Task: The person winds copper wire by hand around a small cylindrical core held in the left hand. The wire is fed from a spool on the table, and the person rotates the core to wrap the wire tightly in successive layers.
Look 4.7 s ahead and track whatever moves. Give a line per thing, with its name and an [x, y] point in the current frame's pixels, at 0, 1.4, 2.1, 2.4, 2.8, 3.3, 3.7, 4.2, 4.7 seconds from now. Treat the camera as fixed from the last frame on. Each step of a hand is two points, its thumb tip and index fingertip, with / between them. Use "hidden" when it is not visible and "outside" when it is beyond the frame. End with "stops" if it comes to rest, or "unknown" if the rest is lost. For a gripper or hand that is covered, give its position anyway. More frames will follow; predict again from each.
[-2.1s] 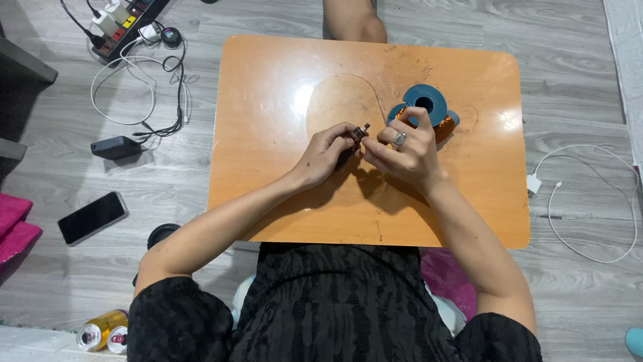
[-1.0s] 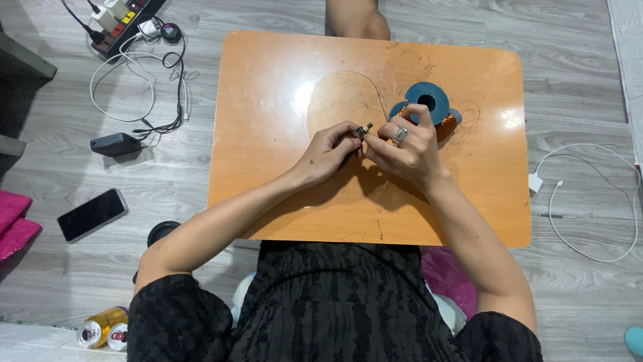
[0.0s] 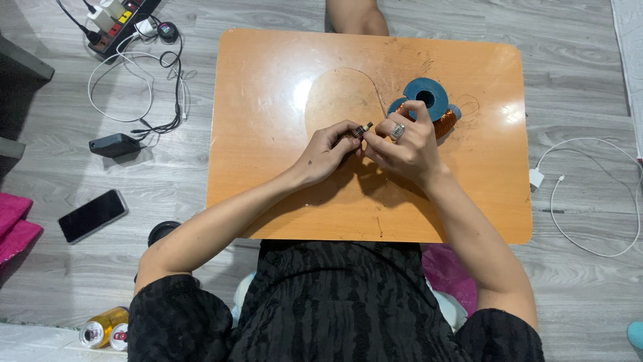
thin copper wire strand: [365, 138] [363, 138] [368, 132] [371, 130] [371, 127] [370, 125] [368, 127] [358, 136] [354, 140]
left hand: [355, 141]/[369, 138] [352, 141]/[367, 135] [358, 139]/[370, 137] [355, 136]/[366, 138] [355, 138]/[366, 141] [356, 139]/[366, 141] [349, 132]/[362, 135] [347, 133]/[356, 140] [344, 137]/[357, 138]
right hand: [366, 131]/[367, 136] [376, 132]/[365, 138] [375, 126]/[370, 132] [378, 124]/[372, 132] [379, 120]/[375, 131] [382, 119]/[374, 130] [383, 120]/[372, 131] [376, 128]/[363, 137] [364, 135]/[356, 142]

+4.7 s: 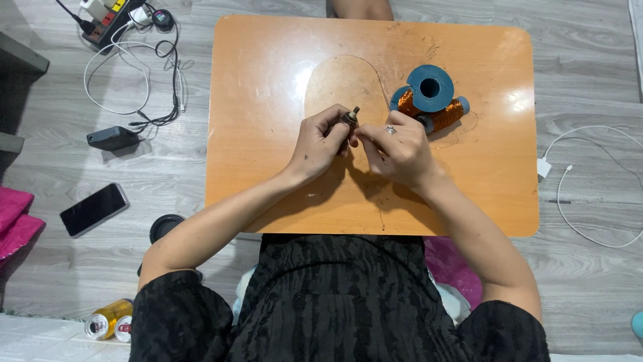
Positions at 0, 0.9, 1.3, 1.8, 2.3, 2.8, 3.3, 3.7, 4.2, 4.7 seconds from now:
left hand: [346, 128]/[359, 129] [345, 126]/[358, 130] [346, 128]/[357, 129] [344, 127]/[358, 128] [345, 118]/[358, 118] [341, 114]/[355, 114] [341, 111]/[355, 109] [341, 112]/[355, 109] [341, 117]/[355, 117] [352, 132]/[366, 131]
right hand: [367, 125]/[358, 133] [372, 123]/[356, 123] [377, 127]/[356, 126] [359, 130]/[348, 132] [355, 134]/[348, 133] [361, 132]/[343, 126] [359, 130]/[345, 124] [358, 127]/[345, 126] [361, 134]/[343, 131] [361, 127]/[361, 108]

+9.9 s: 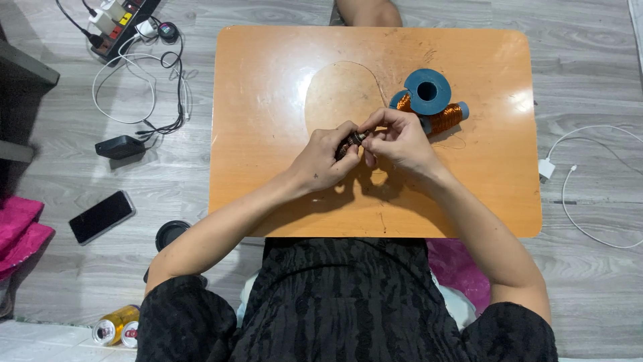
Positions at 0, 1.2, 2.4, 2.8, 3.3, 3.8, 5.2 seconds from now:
dark cylindrical motor armature core: [348, 144] [351, 156] [334, 141] [331, 137] [331, 133] [333, 134] [337, 137]
thin copper wire strand: [363, 142] [368, 154] [351, 134] [340, 123] [344, 120] [340, 123] [343, 116]
left hand: [359, 150]/[365, 143] [358, 163]/[357, 168] [338, 117]/[352, 116] [331, 112]/[345, 115] [330, 107]/[346, 103] [334, 109]/[350, 103] [340, 115]/[354, 107]
right hand: [366, 147]/[363, 131] [379, 158]/[372, 150] [356, 135]/[355, 128] [361, 128]/[343, 123] [365, 127]/[344, 120] [366, 131]/[341, 123] [357, 122]/[346, 115]

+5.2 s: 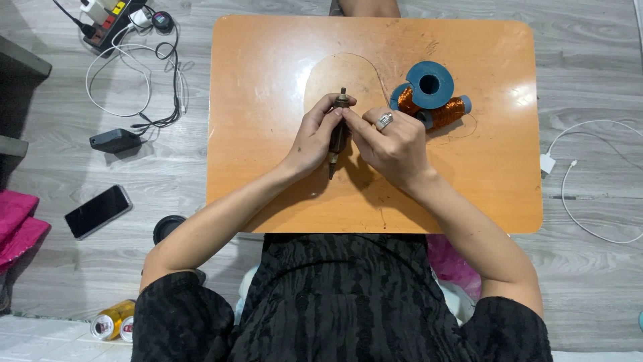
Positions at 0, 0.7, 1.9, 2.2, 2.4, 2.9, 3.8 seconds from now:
dark cylindrical motor armature core: [338, 134] [339, 136] [339, 139] [338, 146] [339, 149] [342, 145] [345, 139]
thin copper wire strand: [344, 112] [348, 112] [349, 118] [347, 124] [344, 129] [346, 124] [356, 118]
left hand: [340, 111]/[355, 103] [343, 114]/[358, 105] [349, 110]/[360, 105] [347, 122]/[352, 109] [347, 124]/[354, 107] [343, 120]/[349, 87] [344, 114]/[335, 87]
right hand: [357, 118]/[346, 111] [357, 113]/[349, 115] [362, 127]/[349, 118] [361, 131]/[350, 124] [358, 135]/[347, 128] [360, 132]/[347, 124] [369, 116]/[356, 118]

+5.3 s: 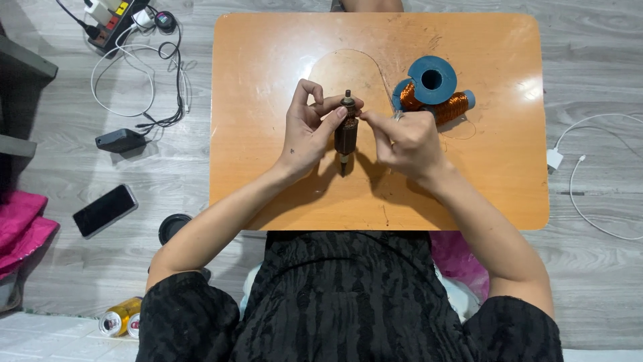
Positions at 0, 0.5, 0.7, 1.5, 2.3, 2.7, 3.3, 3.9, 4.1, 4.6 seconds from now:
left hand: [342, 108]/[319, 101] [345, 111]/[329, 101] [346, 114]/[333, 97] [347, 108]/[338, 92] [351, 112]/[338, 97] [350, 110]/[333, 98] [349, 111]/[332, 104] [350, 113]/[335, 103] [350, 114]/[335, 102] [352, 119]/[338, 102]
right hand: [380, 112]/[364, 115] [374, 109]/[360, 113] [375, 107]/[362, 110] [359, 112]/[359, 101] [377, 115]/[359, 114] [373, 117]/[356, 116] [370, 117]/[356, 119] [382, 114]/[360, 114] [381, 112]/[361, 112] [374, 113]/[373, 83]

